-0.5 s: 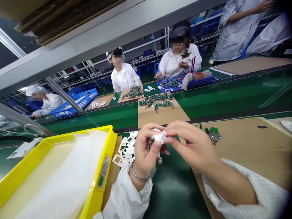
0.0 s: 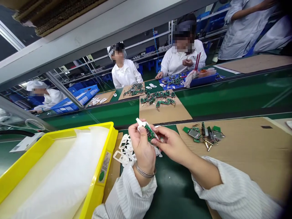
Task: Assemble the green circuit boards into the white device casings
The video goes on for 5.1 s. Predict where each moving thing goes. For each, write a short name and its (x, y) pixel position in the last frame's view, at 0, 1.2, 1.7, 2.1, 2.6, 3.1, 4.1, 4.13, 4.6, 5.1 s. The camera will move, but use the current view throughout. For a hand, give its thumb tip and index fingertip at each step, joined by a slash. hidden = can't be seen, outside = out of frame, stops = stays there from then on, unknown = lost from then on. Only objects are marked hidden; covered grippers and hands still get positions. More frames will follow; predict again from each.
white device casing with green circuit board: (149, 131) (152, 132) (152, 132) (143, 128) (139, 128) (146, 129) (152, 140) (152, 140) (153, 140) (155, 141)
small clear screen film: hidden hidden hidden hidden hidden (163, 129) (169, 127) (169, 128) (162, 131) (156, 136)
left hand: (141, 125)/(142, 125) (146, 123)/(145, 124) (145, 122)/(145, 123) (139, 121)/(137, 122) (138, 122)/(134, 122) (141, 119)/(145, 120) (150, 129)/(152, 126) (150, 129)/(152, 126) (151, 129)/(153, 127) (148, 127)/(158, 127)
right hand: (149, 140)/(150, 135) (155, 135)/(153, 138) (154, 137)/(152, 137) (153, 140)/(156, 134) (148, 144)/(150, 143) (161, 125)/(162, 125) (166, 127)/(167, 130) (167, 127)/(168, 130) (162, 131)/(162, 135) (156, 136)/(158, 138)

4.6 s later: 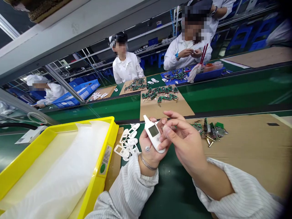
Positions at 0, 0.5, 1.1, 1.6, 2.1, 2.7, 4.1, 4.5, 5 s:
white device casing with green circuit board: (154, 134) (156, 135) (157, 137) (156, 135) (156, 134) (158, 133) (150, 124) (158, 129) (158, 129)
small clear screen film: (163, 126) (157, 131) (158, 133) (156, 132) (156, 131) (162, 128) (167, 125) (158, 126) (158, 126)
left hand: (152, 123)/(154, 121) (150, 121)/(159, 121) (156, 123)/(167, 128) (156, 124)/(162, 122) (154, 121)/(161, 120) (152, 121)/(158, 122) (144, 117)/(152, 115) (150, 118)/(159, 117) (150, 119)/(159, 117)
right hand: (163, 126)/(164, 130) (157, 131)/(159, 133) (158, 128)/(161, 123) (158, 129)/(159, 120) (159, 126)/(161, 124) (160, 126)/(164, 128) (164, 122)/(166, 125) (160, 125)/(161, 128) (160, 125)/(161, 127)

